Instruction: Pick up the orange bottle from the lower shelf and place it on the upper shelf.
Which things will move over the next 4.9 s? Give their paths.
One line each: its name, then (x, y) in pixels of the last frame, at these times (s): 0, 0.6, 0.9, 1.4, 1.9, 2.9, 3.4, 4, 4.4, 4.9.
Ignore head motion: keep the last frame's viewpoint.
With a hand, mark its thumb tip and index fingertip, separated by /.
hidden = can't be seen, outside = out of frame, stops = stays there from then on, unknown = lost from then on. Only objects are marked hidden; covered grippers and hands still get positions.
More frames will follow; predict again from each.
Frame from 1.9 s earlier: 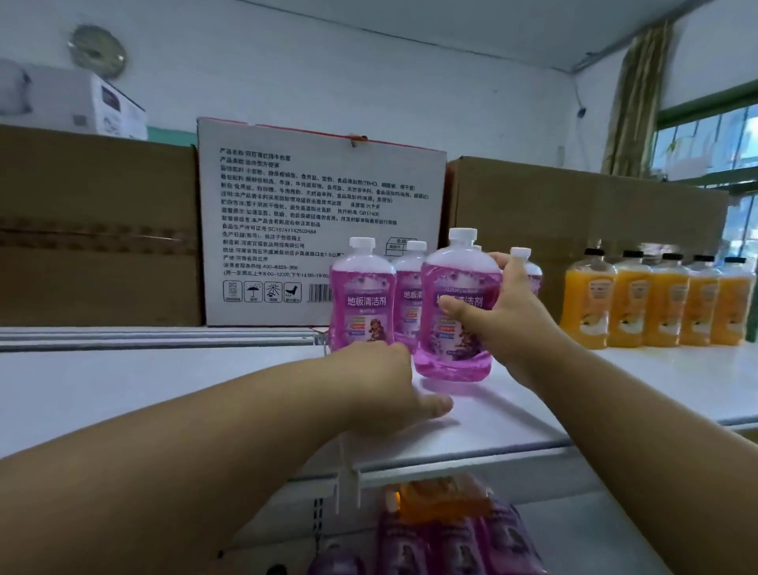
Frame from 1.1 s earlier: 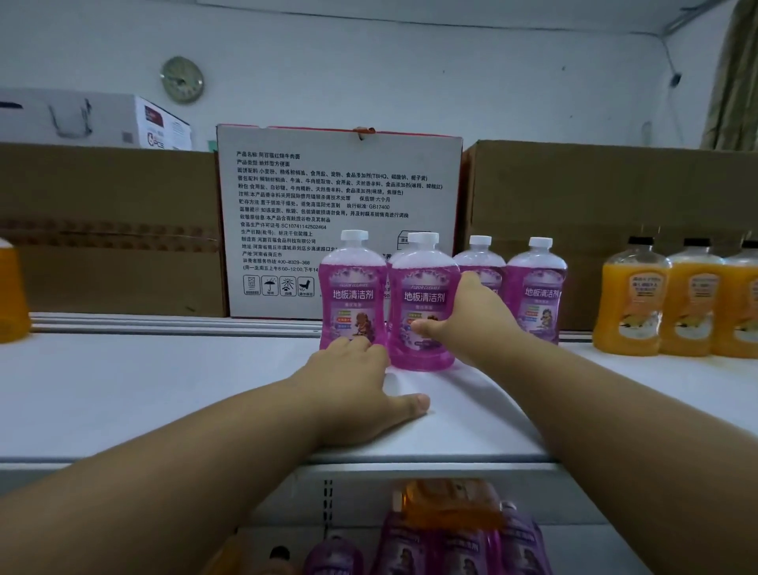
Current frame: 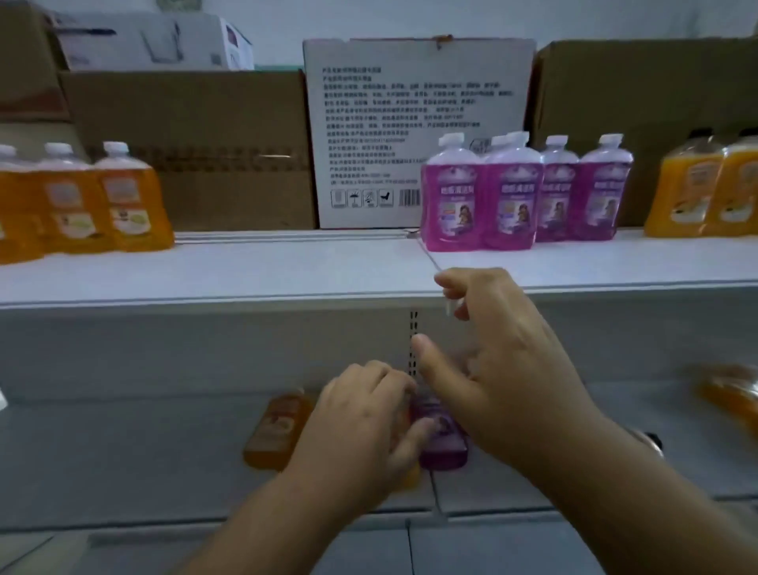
orange bottle with black cap: hidden (390, 445) (388, 430) (242, 436) (205, 447) outside outside outside (736, 201) (695, 201)
orange bottle with black cap: hidden (327, 424) (327, 424) (327, 422) (324, 435) outside outside outside outside outside
left hand: (430, 420)/(421, 388) (408, 436)/(373, 423) (409, 434)/(390, 426) (261, 460)/(236, 423) (206, 481)/(198, 436) outside outside outside outside (741, 204)/(753, 131)
right hand: (412, 341)/(428, 278) (420, 417)/(427, 396) (424, 405)/(426, 389) (309, 412)/(345, 395) (296, 446)/(323, 426) outside outside outside outside outside

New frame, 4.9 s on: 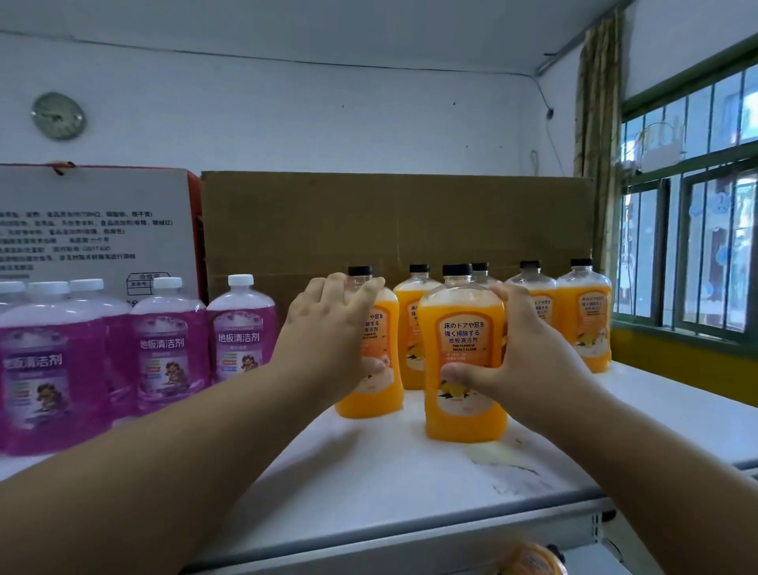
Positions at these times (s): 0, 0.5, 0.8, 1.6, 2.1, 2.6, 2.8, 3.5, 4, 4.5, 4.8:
orange bottle with black cap: (463, 358) (458, 355) (448, 348) (428, 337) (427, 325) stops
orange bottle with black cap: (531, 561) (531, 561) (531, 561) (531, 561) (531, 561) (531, 561) (531, 561) (531, 561) outside outside outside
left hand: (391, 357)/(377, 271) (393, 358)/(372, 278) (443, 449)/(413, 409) (438, 445)/(404, 414) (511, 512)/(474, 467) outside outside outside outside outside outside
right hand: (441, 371)/(482, 282) (437, 384)/(476, 277) (426, 373)/(451, 268) (418, 369)/(443, 279) (554, 445)/(566, 329) outside outside outside outside outside outside

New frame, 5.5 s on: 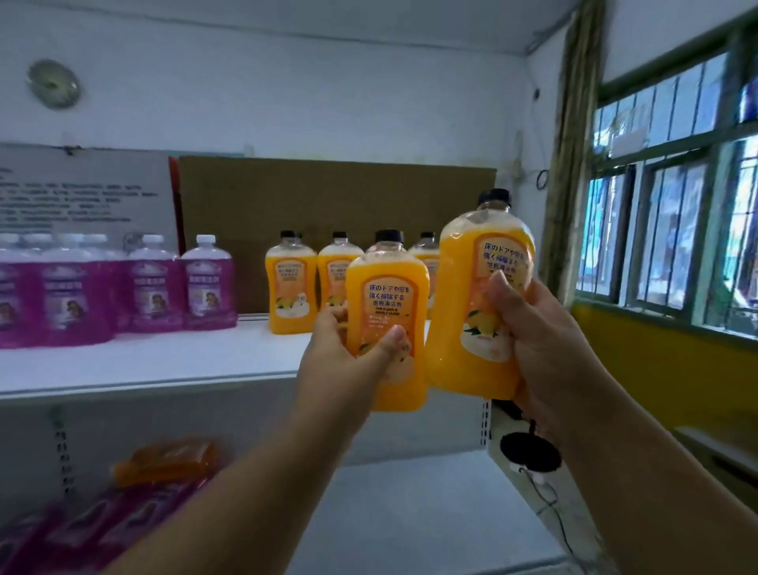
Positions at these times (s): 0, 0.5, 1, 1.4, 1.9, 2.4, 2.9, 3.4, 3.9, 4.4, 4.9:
orange bottle with black cap: (387, 326) (409, 294) (405, 291) (392, 285) (395, 283) stops
orange bottle with black cap: (480, 300) (476, 280) (467, 294) (457, 290) (454, 287) (439, 282) (436, 280) (431, 261) stops
orange bottle with black cap: (205, 551) (205, 551) (205, 551) (205, 551) (205, 551) (205, 551) (205, 551) (205, 551) (205, 551) (184, 565) (33, 548)
left hand: (400, 326)/(360, 301) (430, 300)/(400, 280) (424, 299)/(421, 232) (408, 293)/(403, 234) (414, 292)/(402, 239) (449, 341)/(420, 331) (449, 339)/(422, 333) (426, 359)/(410, 339) outside/(139, 566) outside/(171, 529) (62, 554)/(26, 546)
right hand: (494, 275)/(475, 263) (476, 270)/(481, 251) (464, 290)/(471, 270) (449, 288)/(461, 268) (444, 311)/(466, 237) (431, 302)/(450, 237) (425, 301)/(445, 239) (396, 289)/(410, 246) (130, 520)/(162, 458) (191, 519)/(216, 485) (149, 487)/(155, 470)

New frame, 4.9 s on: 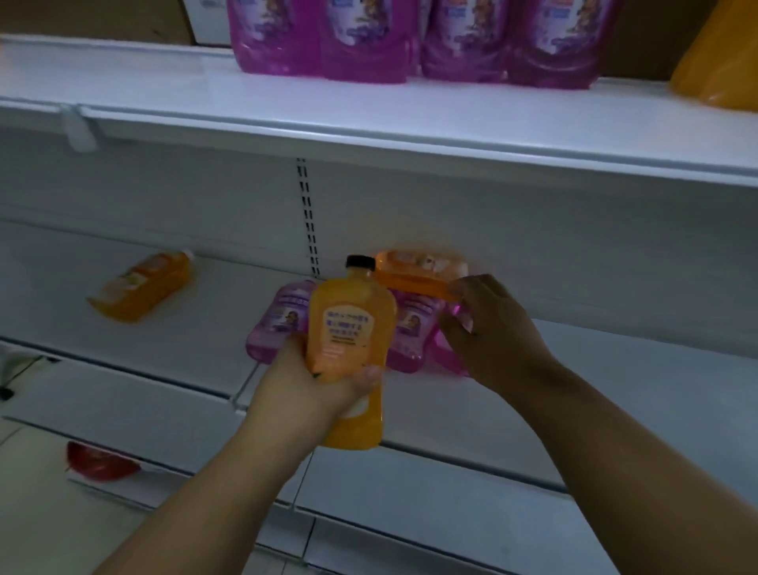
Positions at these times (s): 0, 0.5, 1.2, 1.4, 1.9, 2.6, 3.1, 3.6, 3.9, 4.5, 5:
orange bottle with black cap: (349, 356) (290, 342) (287, 370) (283, 375) (574, 515) hidden outside outside outside outside hidden
clear orange bottle with white cap: (420, 273) (409, 274) (408, 340) (416, 399) outside hidden hidden hidden hidden hidden hidden
left hand: (380, 372)/(334, 345) (312, 354)/(289, 325) (316, 385)/(288, 354) (308, 395)/(286, 354) outside/(571, 455) unknown
right hand: (441, 315)/(441, 294) (396, 293)/(412, 263) (367, 344)/(404, 290) (369, 393)/(421, 345) unknown

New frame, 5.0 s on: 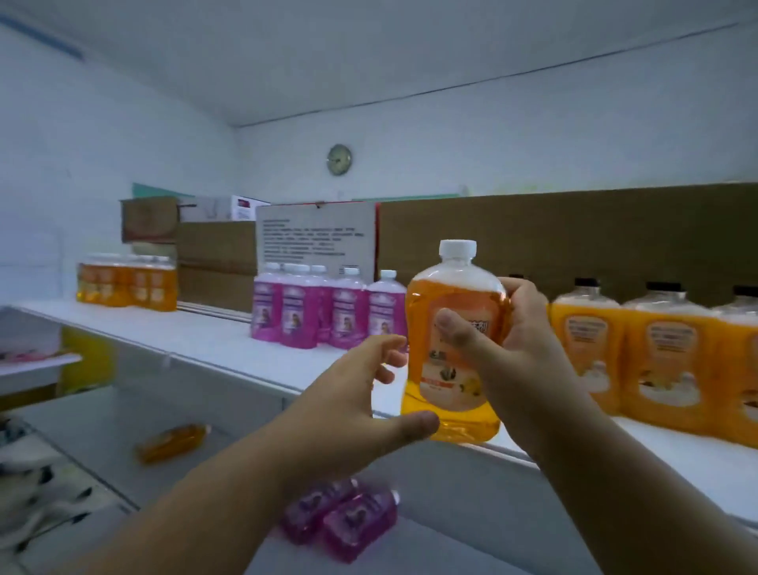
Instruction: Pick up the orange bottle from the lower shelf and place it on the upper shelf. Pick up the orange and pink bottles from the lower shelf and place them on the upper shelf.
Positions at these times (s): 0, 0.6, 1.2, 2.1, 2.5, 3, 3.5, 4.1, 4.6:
clear orange bottle with white cap: (455, 345) (83, 284) (76, 278) (117, 287) (134, 286) stops
left hand: (442, 421)/(418, 340) (67, 328)/(64, 293) (57, 311)/(67, 291) (83, 310)/(110, 311) (87, 311)/(115, 307) (86, 310)/(112, 310) (27, 315)/(49, 302) (59, 433)/(91, 431) (159, 441)/(168, 448)
right hand: (445, 318)/(477, 281) (31, 260)/(84, 243) (41, 262)/(76, 252) (95, 296)/(119, 273) (115, 295)/(133, 285) (116, 294)/(130, 285) (8, 286)/(28, 268) (31, 393)/(65, 382) (120, 432)/(143, 424)

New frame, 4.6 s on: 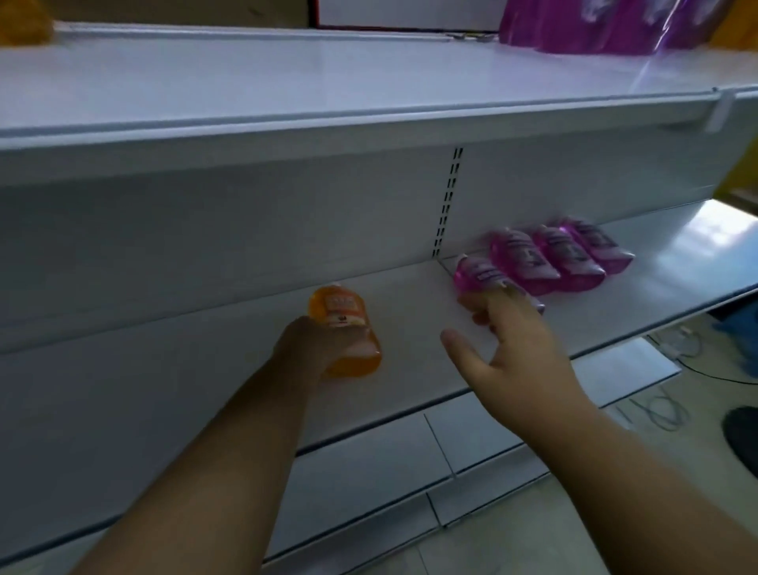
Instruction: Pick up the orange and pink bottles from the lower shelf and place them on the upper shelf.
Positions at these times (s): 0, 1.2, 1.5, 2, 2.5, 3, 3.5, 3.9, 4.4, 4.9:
clear orange bottle with white cap: (345, 330) (529, 394) (526, 521) hidden hidden outside outside outside outside hidden
pink floor cleaner bottle with white cap: (488, 282) (476, 335) (459, 379) hidden hidden outside outside outside outside outside
left hand: (370, 324)/(338, 333) (570, 376)/(485, 358) (592, 542)/(467, 455) unknown
right hand: (445, 335)/(458, 299) (485, 339)/(483, 310) (481, 400)/(460, 351) unknown

